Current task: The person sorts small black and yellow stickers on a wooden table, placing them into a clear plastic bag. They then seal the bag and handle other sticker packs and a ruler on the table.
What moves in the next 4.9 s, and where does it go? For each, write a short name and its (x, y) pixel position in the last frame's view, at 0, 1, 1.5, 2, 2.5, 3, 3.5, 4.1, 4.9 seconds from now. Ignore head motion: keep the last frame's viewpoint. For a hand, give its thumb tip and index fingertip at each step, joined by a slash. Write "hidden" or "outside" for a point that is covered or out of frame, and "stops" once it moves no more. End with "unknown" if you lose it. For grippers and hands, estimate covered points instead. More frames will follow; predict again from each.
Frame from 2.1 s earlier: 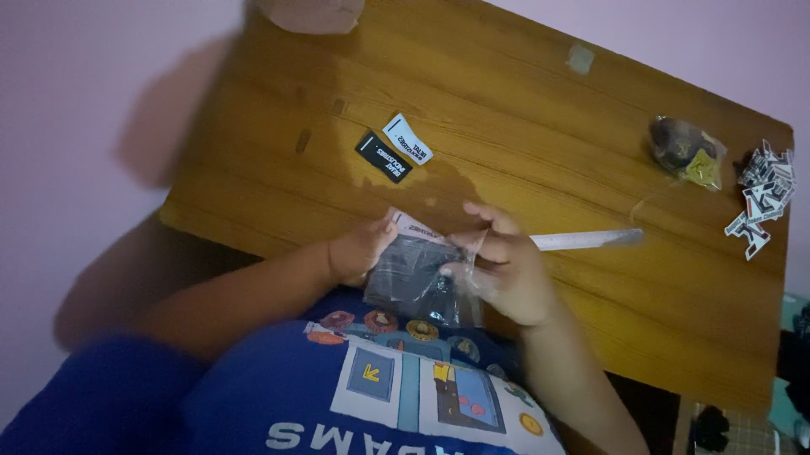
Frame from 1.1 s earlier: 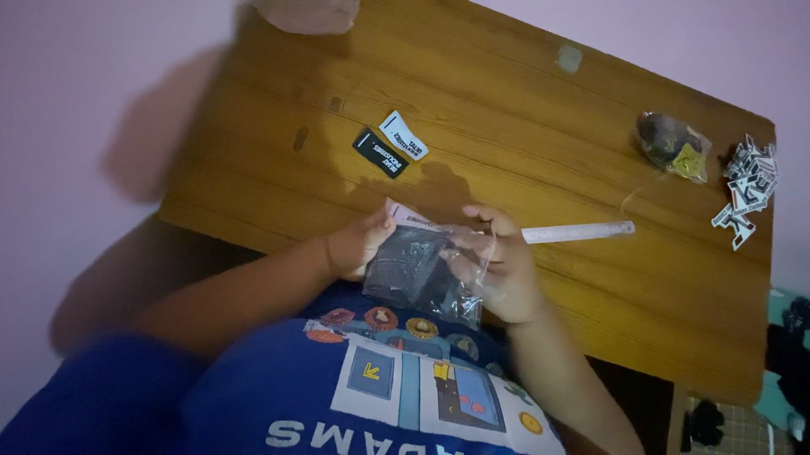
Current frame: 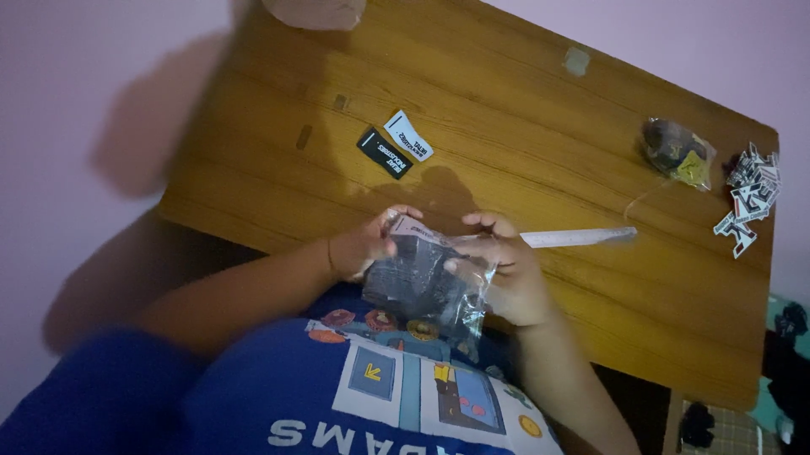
clear plastic bag of black labels: (420, 276) (421, 272) (416, 263) (409, 262) (389, 290) (391, 276) (406, 264) (380, 207) (290, 128)
stack of black labels: hidden hidden hidden (448, 237) (422, 261) (436, 248) (450, 234) (560, 195) (532, 200)
left hand: (395, 256)/(421, 218) (411, 253)/(417, 220) (401, 237)/(424, 219) (399, 233)/(415, 246) (398, 263)/(421, 266) (393, 250)/(420, 250) (407, 242)/(429, 229) (374, 192)/(401, 185) (297, 133)/(223, 68)
right hand: (441, 265)/(450, 247) (455, 262)/(458, 250) (453, 254)/(449, 230) (424, 245)/(430, 243) (421, 265)/(449, 275) (427, 268)/(438, 254) (440, 253)/(450, 231) (560, 191)/(569, 185) (537, 213)/(566, 199)

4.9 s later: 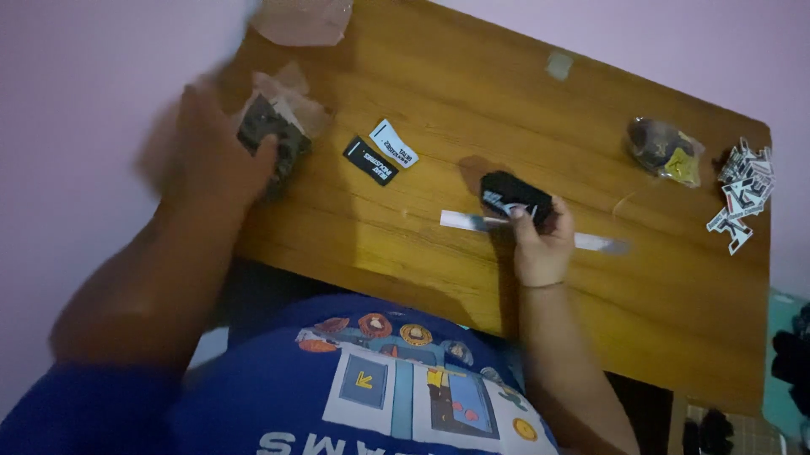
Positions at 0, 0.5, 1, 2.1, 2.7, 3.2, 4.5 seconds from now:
stack of black labels: (515, 200) (409, 229) (357, 201) (350, 192) stops
metal ruler: (537, 234) (537, 234) (533, 246) (525, 257) stops
left hand: (275, 139)/(202, 81) (392, 250)/(416, 214) (358, 208)/(359, 195) (344, 203)/(344, 192) (343, 216)/(350, 199) (453, 248)/(451, 241) (435, 297)/(447, 256)
right hand: (519, 212)/(548, 198) (425, 238)/(440, 208) (481, 235)/(486, 225) (470, 303)/(482, 297) (494, 348)/(525, 360) (460, 266)/(462, 240) (475, 249)/(470, 239)

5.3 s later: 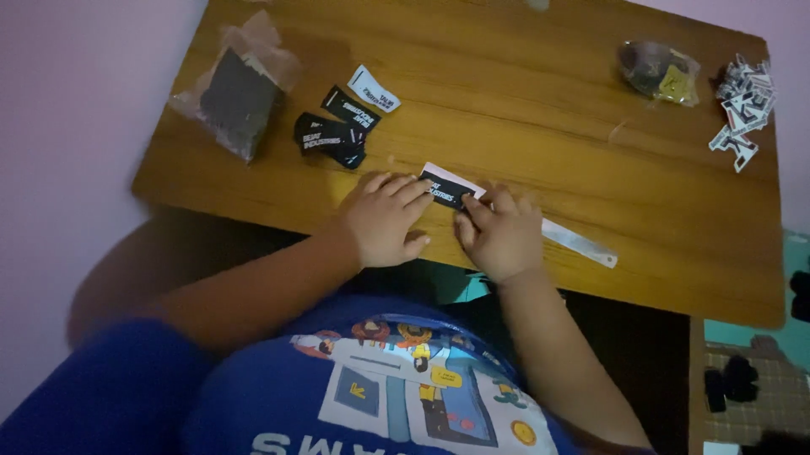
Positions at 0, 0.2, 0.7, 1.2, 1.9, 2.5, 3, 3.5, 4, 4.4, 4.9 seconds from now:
right hand: (457, 217)/(464, 197) (456, 223)/(464, 197) (457, 223)/(462, 198) (455, 227)/(461, 197) (455, 223)/(462, 197) (456, 224)/(462, 196) (458, 222)/(466, 197) (458, 220)/(466, 195) (456, 220)/(465, 194) (457, 219)/(465, 193) (448, 242)/(450, 210)

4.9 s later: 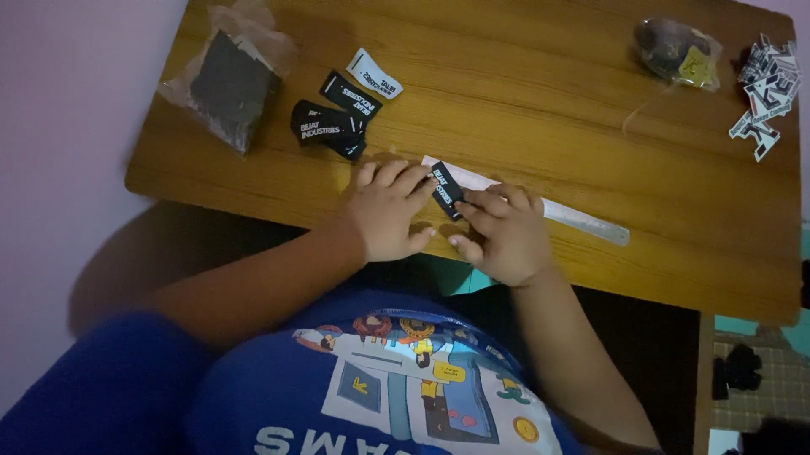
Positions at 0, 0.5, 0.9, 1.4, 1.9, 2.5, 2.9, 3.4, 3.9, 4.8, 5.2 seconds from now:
single black printed label: (447, 191) (429, 188) (422, 189) (422, 189) (421, 184) (422, 182) (422, 180) (423, 180) (422, 180) (424, 181) (428, 193)
right hand: (452, 238)/(455, 204) (452, 235)/(455, 200) (453, 232)/(458, 204) (439, 223)/(448, 173) (429, 212)/(443, 171) (428, 208)/(444, 167) (430, 209)/(446, 169) (427, 207)/(444, 168) (429, 205)/(444, 165) (438, 202)/(463, 175) (432, 214)/(453, 200)

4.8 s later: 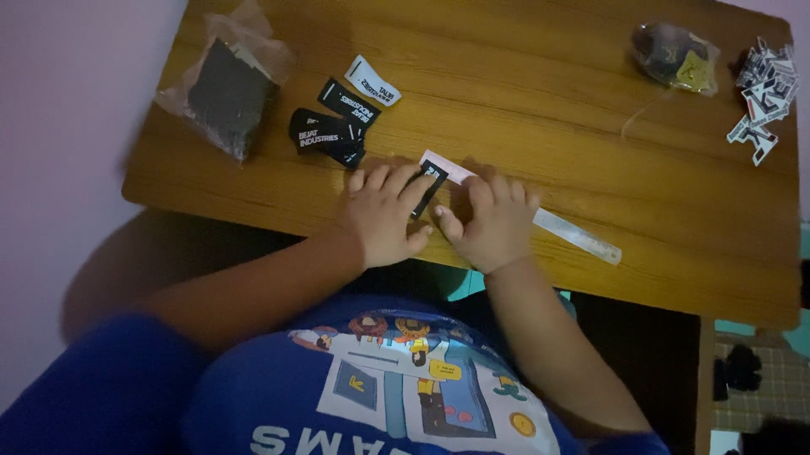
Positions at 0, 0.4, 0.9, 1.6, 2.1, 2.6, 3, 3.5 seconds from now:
single black printed label: (425, 188) (430, 200) (430, 215) (441, 231) (425, 220) (449, 222) (438, 246) (471, 213)
left hand: (426, 231)/(432, 178) (427, 230)/(436, 184) (425, 220)/(419, 208) (427, 213)/(416, 210) (418, 217)/(415, 207) (414, 213)/(402, 208) (421, 233)/(427, 223) (418, 212)/(421, 206)
right hand: (440, 209)/(465, 182) (434, 221)/(455, 207) (454, 218)/(455, 206) (567, 156)/(574, 151) (438, 232)/(442, 225) (454, 222)/(460, 215) (449, 245)/(439, 235) (501, 206)/(495, 199)

